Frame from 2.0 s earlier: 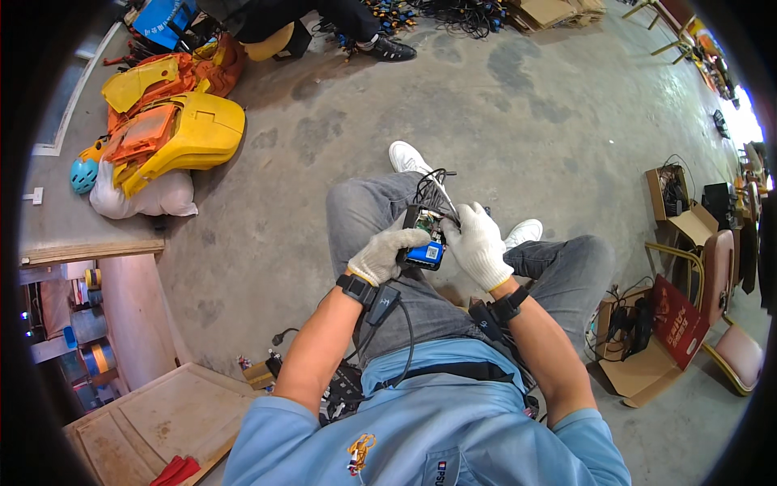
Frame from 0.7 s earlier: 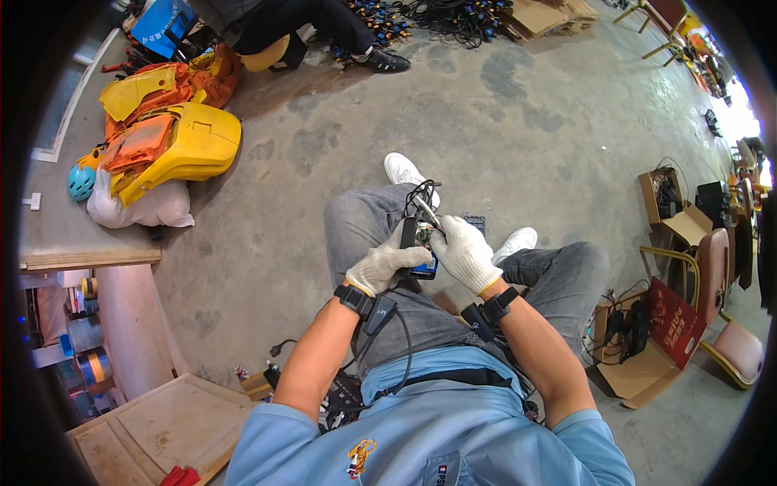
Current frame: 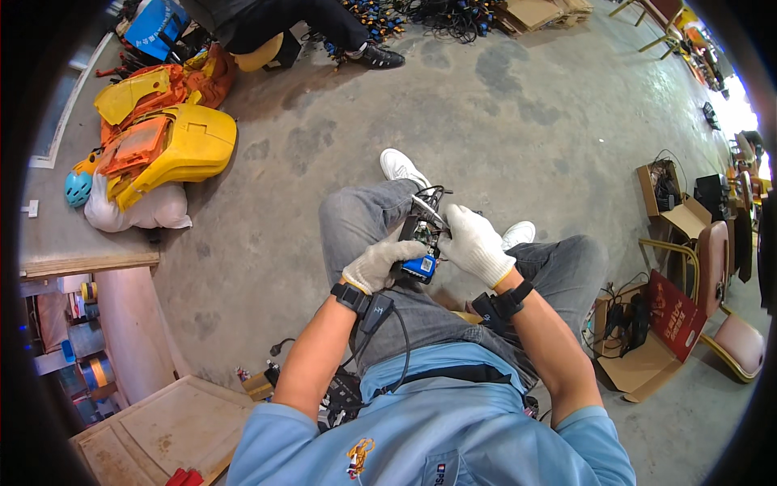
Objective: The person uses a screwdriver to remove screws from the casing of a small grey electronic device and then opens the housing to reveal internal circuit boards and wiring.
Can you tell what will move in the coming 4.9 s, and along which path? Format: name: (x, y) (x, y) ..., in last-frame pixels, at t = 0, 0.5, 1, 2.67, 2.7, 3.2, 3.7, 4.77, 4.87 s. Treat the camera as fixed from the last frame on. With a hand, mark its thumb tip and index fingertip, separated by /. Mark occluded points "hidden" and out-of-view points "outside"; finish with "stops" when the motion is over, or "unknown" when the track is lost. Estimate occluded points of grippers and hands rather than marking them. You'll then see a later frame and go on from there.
screwdriver with metal shaft and dark handle: (443, 225) (467, 223) (447, 237) (416, 229) (415, 228) (412, 234) (414, 235) (429, 235) (430, 233)
left hand: (422, 248)/(435, 229) (420, 244)/(435, 238) (397, 220)/(417, 224) (407, 232)/(414, 231) (405, 227)/(416, 233) (414, 250)/(418, 234) (416, 247)/(417, 235) (406, 229)/(419, 236) (405, 228)/(421, 236)
right hand: (443, 236)/(449, 224) (453, 231)/(453, 226) (441, 254)/(441, 246) (417, 241)/(419, 239) (415, 240)/(418, 238) (418, 248)/(419, 246) (419, 249)/(418, 246) (420, 245)/(421, 243) (421, 243)/(424, 241)

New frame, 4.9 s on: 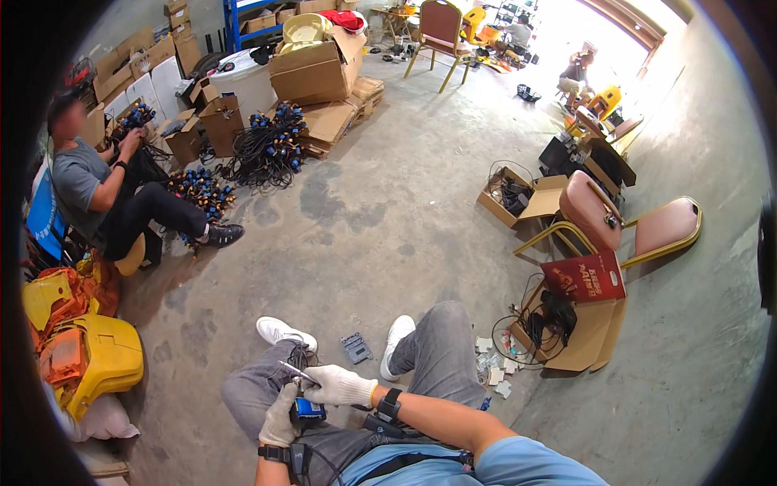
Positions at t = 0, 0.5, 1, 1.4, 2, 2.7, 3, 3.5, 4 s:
screwdriver with metal shaft and dark handle: (310, 379) (316, 362) (333, 348) (326, 367) (328, 361) (317, 373) (313, 375) (316, 370) (293, 389)
left hand: (289, 385)/(307, 384) (286, 384)/(308, 386) (295, 383)/(306, 373) (283, 379)/(304, 376) (287, 378)/(308, 374) (290, 381)/(304, 373) (281, 377)/(305, 380) (280, 377)/(303, 377) (295, 402)/(286, 386)
right hand: (306, 391)/(310, 388) (307, 371)/(313, 367) (317, 363)/(317, 363) (318, 384)/(315, 381) (315, 375)/(312, 370) (314, 386)/(312, 378) (309, 388)/(309, 382) (306, 386)/(307, 384) (305, 395)/(295, 382)

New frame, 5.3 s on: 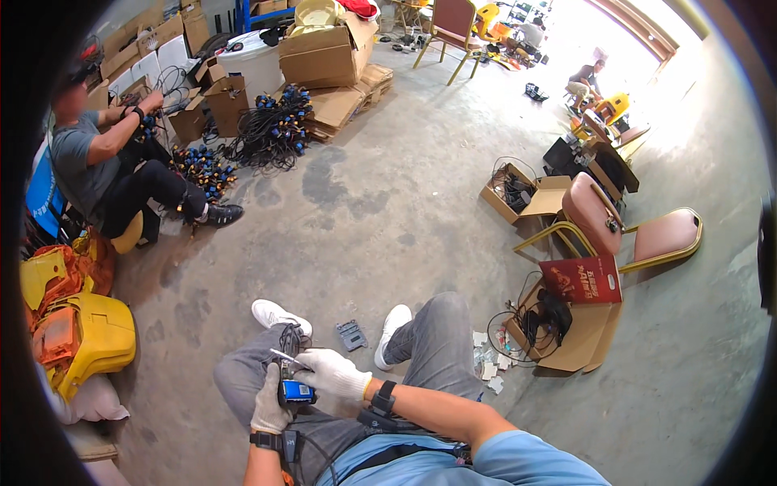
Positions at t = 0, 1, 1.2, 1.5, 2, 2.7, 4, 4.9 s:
screwdriver with metal shaft and dark handle: (300, 363) (316, 354) (314, 355) (304, 357) (301, 360) stops
left hand: (269, 364)/(295, 364) (273, 361)/(298, 363) (277, 362)/(300, 363) (275, 361)/(297, 360) (275, 362)/(297, 360) (309, 400)/(286, 359) (282, 367)/(300, 371) (274, 363)/(301, 365)

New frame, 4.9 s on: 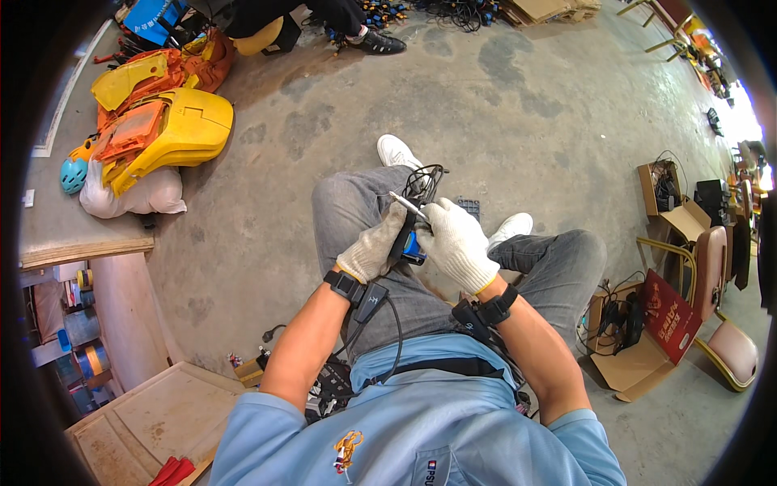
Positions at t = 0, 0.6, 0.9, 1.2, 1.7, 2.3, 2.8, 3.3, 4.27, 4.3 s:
screwdriver with metal shaft and dark handle: (424, 216) (425, 217) (426, 221) (431, 216) (431, 217) (429, 214) (468, 213) (479, 214) (439, 213) (439, 212)
left hand: (396, 202)/(417, 218) (398, 209)/(413, 229) (406, 220)/(412, 230) (395, 203)/(416, 220) (400, 204)/(419, 226) (398, 205)/(418, 225) (411, 242)/(405, 202) (404, 212)/(429, 218) (405, 227)/(422, 222) (405, 228)/(422, 223)
right hand: (420, 229)/(427, 220) (419, 230)/(425, 222) (419, 232)/(424, 220) (422, 231)/(426, 217) (422, 229)/(427, 223) (418, 225)/(425, 223) (447, 219)/(445, 213) (460, 216)/(456, 213) (433, 225)/(439, 214) (433, 226)/(439, 215)

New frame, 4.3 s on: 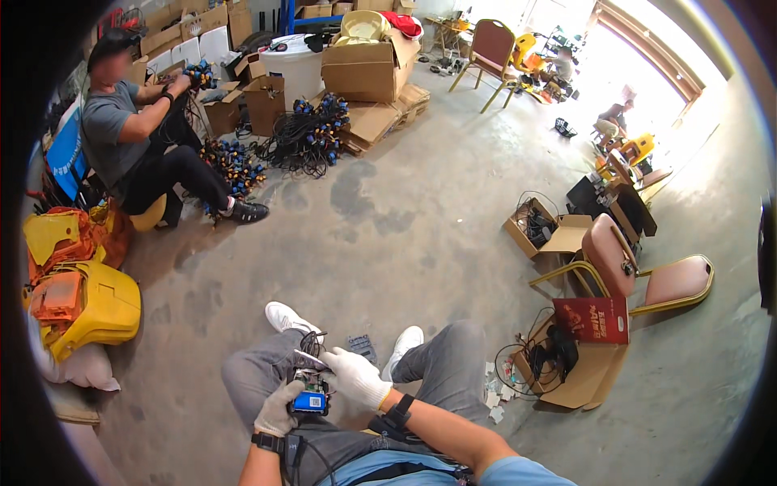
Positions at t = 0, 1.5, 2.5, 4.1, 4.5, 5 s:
screwdriver with metal shaft and dark handle: (324, 362) (341, 360) stops
left hand: (301, 385)/(314, 375) (295, 368)/(314, 368) stops

